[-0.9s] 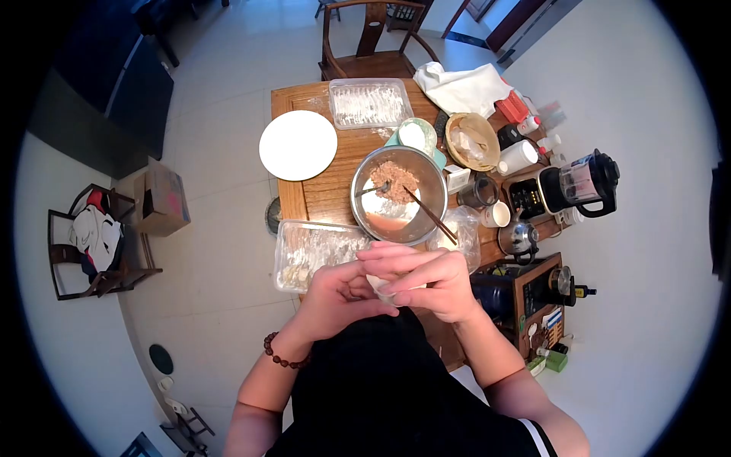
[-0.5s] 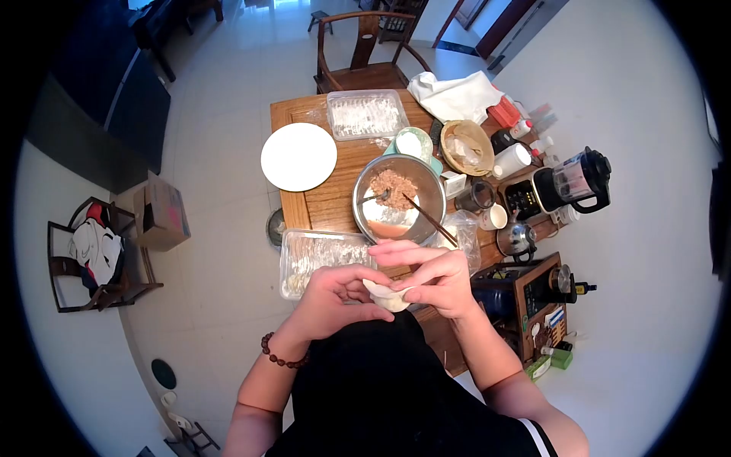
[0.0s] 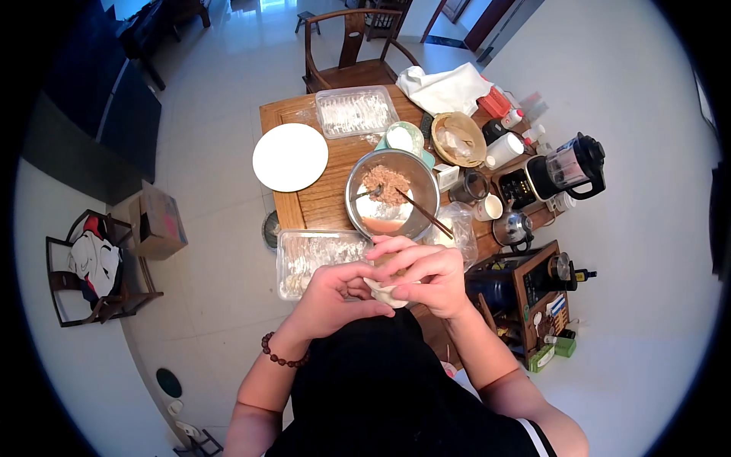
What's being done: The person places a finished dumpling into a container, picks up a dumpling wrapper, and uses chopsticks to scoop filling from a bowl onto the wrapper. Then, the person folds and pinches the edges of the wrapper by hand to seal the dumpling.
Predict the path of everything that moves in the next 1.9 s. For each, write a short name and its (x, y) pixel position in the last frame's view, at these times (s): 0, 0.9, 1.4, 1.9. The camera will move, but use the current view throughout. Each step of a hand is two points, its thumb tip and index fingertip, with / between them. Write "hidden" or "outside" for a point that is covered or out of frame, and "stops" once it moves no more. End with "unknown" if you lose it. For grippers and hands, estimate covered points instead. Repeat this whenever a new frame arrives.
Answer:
white dumpling: (387, 294) (398, 282) (393, 291) (355, 272)
left hand: (385, 310)/(390, 282) (392, 311)/(393, 287) (389, 317)/(388, 300) (343, 282)/(344, 269)
right hand: (392, 300)/(387, 289) (406, 299)/(382, 239) (403, 305)/(370, 240) (360, 284)/(353, 260)

